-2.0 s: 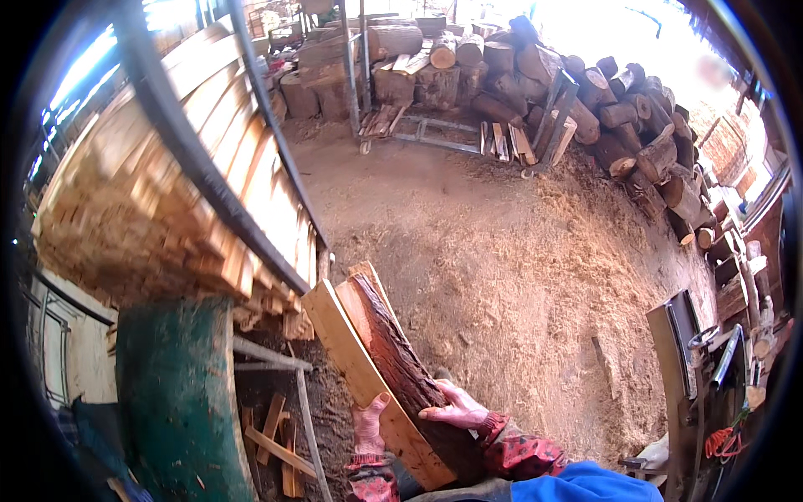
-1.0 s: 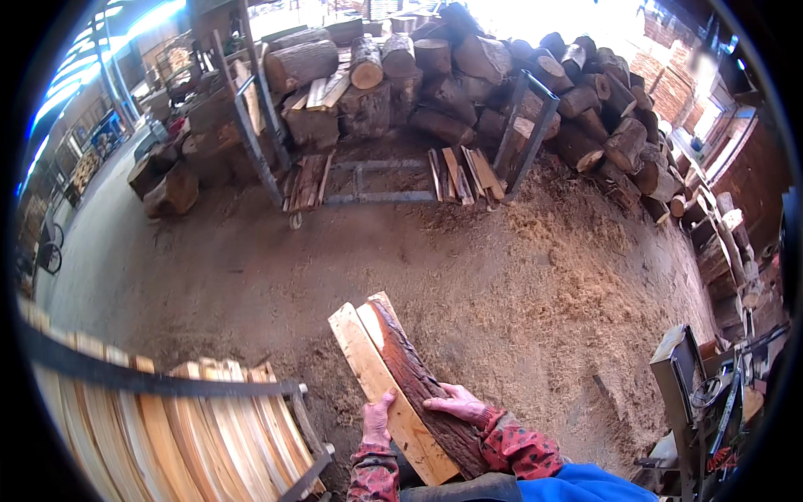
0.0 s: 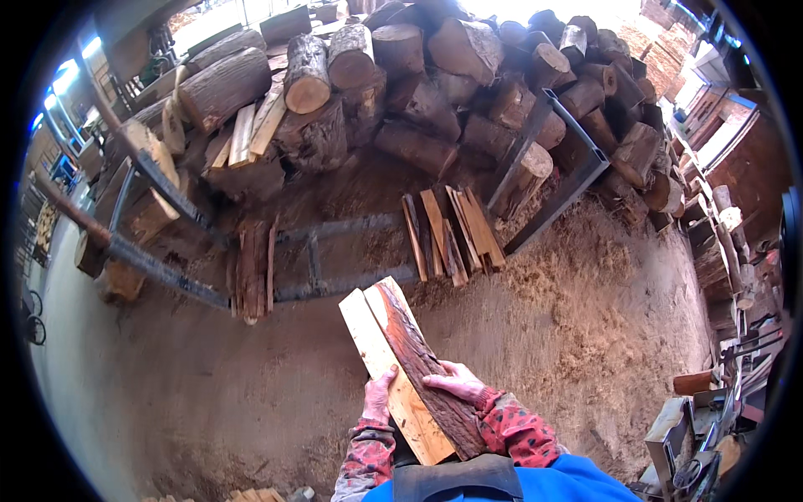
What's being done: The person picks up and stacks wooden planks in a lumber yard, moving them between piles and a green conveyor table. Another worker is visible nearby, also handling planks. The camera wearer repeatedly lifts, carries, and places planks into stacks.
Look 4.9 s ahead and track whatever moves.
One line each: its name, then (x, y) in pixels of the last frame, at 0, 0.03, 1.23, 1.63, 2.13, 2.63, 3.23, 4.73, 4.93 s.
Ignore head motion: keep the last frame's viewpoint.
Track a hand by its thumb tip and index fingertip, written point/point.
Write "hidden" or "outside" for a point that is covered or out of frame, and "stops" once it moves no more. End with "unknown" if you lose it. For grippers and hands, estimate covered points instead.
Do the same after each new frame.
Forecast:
bundle of pale planks and a bark slab: (404, 366) (401, 357) (397, 241) (396, 245) (394, 248) (397, 249) (397, 249) hidden hidden
left hand: (393, 368)/(395, 365) (391, 359)/(394, 357) (391, 247)/(390, 252) (391, 257)/(387, 268) (387, 259)/(369, 269) (357, 321)/(349, 330) (415, 398)/(416, 405) (500, 456)/(499, 446) (495, 453)/(495, 444)
right hand: (424, 379)/(425, 367) (420, 368)/(422, 359) (405, 256)/(419, 255) (400, 277)/(408, 259) (403, 278)/(409, 259) (435, 302)/(441, 297) (416, 262)/(415, 261) (348, 461)/(348, 458) (358, 494)/(357, 492)

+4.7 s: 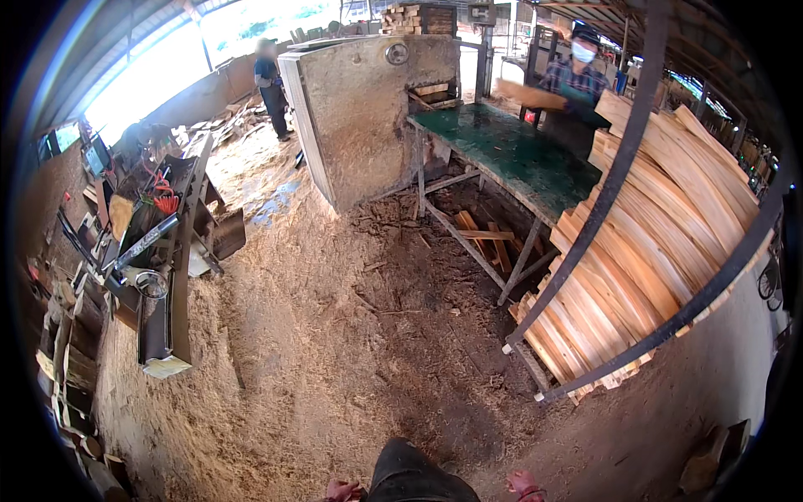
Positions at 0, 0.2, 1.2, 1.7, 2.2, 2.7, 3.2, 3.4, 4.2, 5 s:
pair of thin tan offcut planks: hidden hidden (418, 103) (418, 103) (418, 103) (409, 106) (414, 105) (418, 109) (423, 117) (428, 124)
left hand: (358, 478)/(357, 484) (361, 474)/(360, 481) (375, 348)/(374, 355) (364, 297)/(364, 302) (351, 237)/(352, 242) (372, 233)/(372, 236) (355, 219)/(355, 223) (349, 188)/(350, 193) (417, 134)/(420, 138) (425, 140)/(425, 143)
right hand: (508, 476)/(508, 479) (505, 448)/(506, 451) (487, 311)/(492, 311) (446, 236)/(451, 238) (428, 139)/(432, 137) (402, 123)/(415, 113) (418, 127)/(424, 116) (425, 131)/(429, 125) (422, 143)/(427, 137) (495, 138)/(502, 136)

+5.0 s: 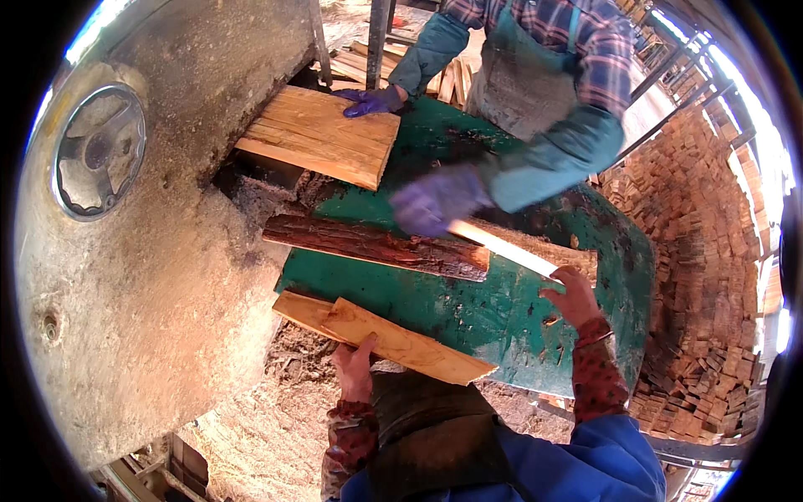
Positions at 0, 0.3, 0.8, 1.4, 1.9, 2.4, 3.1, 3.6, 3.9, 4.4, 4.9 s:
pair of thin tan offcut planks: (383, 340) (385, 341) (367, 344) (365, 351) (371, 356) (363, 356) (349, 337) (329, 328) (322, 322) (330, 323) (324, 320)
dark bark-covered slab: (376, 246) (376, 246) (346, 250) (368, 330) (383, 337) (374, 336) (358, 313) (342, 301) stops
wedge-shaped plank with a pale edge: (517, 250) (517, 250) (517, 250) (517, 250) (517, 250) (497, 243) (389, 295) (358, 286) (347, 277) stops
left hand: (372, 336)/(365, 326) (375, 336)/(369, 326) (367, 333)/(367, 329) (366, 336)/(360, 326) (369, 336)/(363, 326) (371, 336)/(363, 326) (363, 318)/(359, 313) (372, 319)/(368, 315) (376, 319)/(372, 316) (383, 319)/(380, 318) (381, 319)/(379, 318)
right hand: (546, 294)/(554, 280) (452, 311)/(454, 288) (407, 296)/(406, 264) (414, 379)/(412, 350) (431, 346)/(434, 315) (533, 275)/(544, 252) (416, 333)/(432, 298) (373, 287)/(374, 252) (309, 227)/(316, 202) (303, 185)/(321, 160) (313, 185)/(331, 165)

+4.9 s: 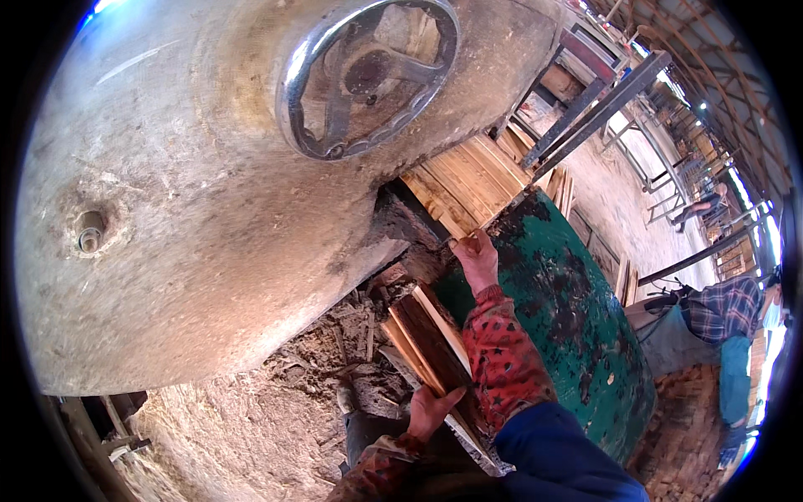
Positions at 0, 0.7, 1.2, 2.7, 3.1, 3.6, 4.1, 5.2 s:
dark bark-covered slab: (439, 358) (439, 363) (437, 370) (434, 373) (436, 373) (436, 368) (432, 369) hidden
rough mottled tan plank: (438, 205) (437, 200) (441, 210) (498, 387) (486, 393) (493, 384) (477, 387) (471, 389)
right hand: (451, 244)/(470, 233) (441, 241)/(452, 215) (427, 235)/(441, 217) (521, 444)/(525, 436) (509, 447)/(510, 439) (528, 443)/(531, 434) (510, 441)/(511, 433) (499, 436)/(501, 428)

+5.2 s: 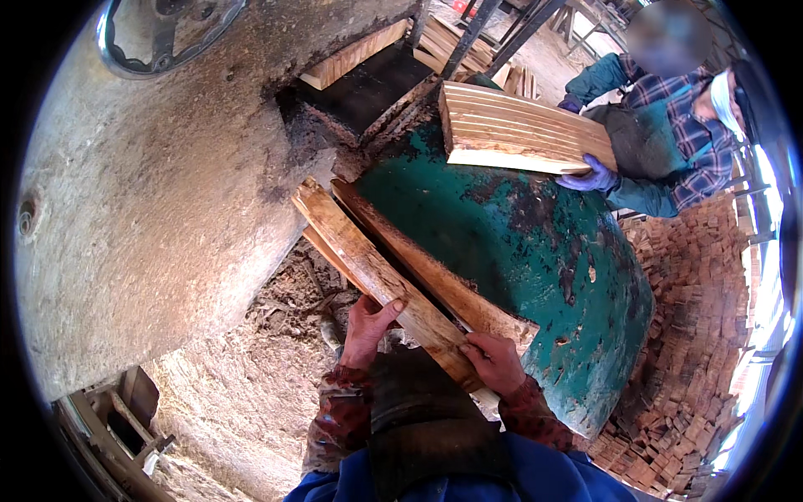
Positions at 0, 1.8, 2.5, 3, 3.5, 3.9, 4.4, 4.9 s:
smooth golden plank: hidden (336, 92) (344, 99) (354, 115) (408, 155) (392, 155) (412, 185) (414, 243)
right hand: (465, 349)/(467, 340) (441, 284)/(441, 256) (391, 152)/(403, 108) (413, 154)/(425, 151) (496, 243)/(509, 238) (450, 198)/(464, 201) (487, 242)/(493, 247) (497, 325)/(505, 308)

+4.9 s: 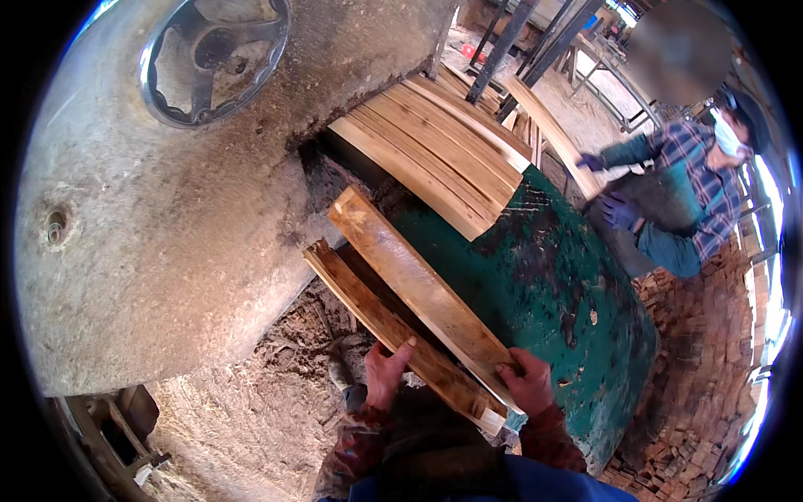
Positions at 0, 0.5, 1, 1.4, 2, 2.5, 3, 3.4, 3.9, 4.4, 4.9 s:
rough mottled tan plank: (395, 336) (394, 336) (384, 337) (382, 330) (379, 328) (377, 325) (375, 324) (375, 320) (375, 320) (386, 329) (396, 328)
smooth golden plank: (425, 295) (418, 310) (401, 322) (402, 318) (400, 312) (401, 312) (402, 313) (404, 312) (403, 311) (407, 324) (403, 314)
right hand: (500, 369)/(508, 352) (489, 385)/(496, 371) (469, 407)/(468, 389) (459, 413)/(460, 392) (452, 397)/(459, 366) (451, 396)/(461, 368) (450, 396)/(460, 368) (450, 397)/(460, 369) (451, 396)/(460, 370) (439, 329)/(446, 294) (396, 196)/(412, 175)

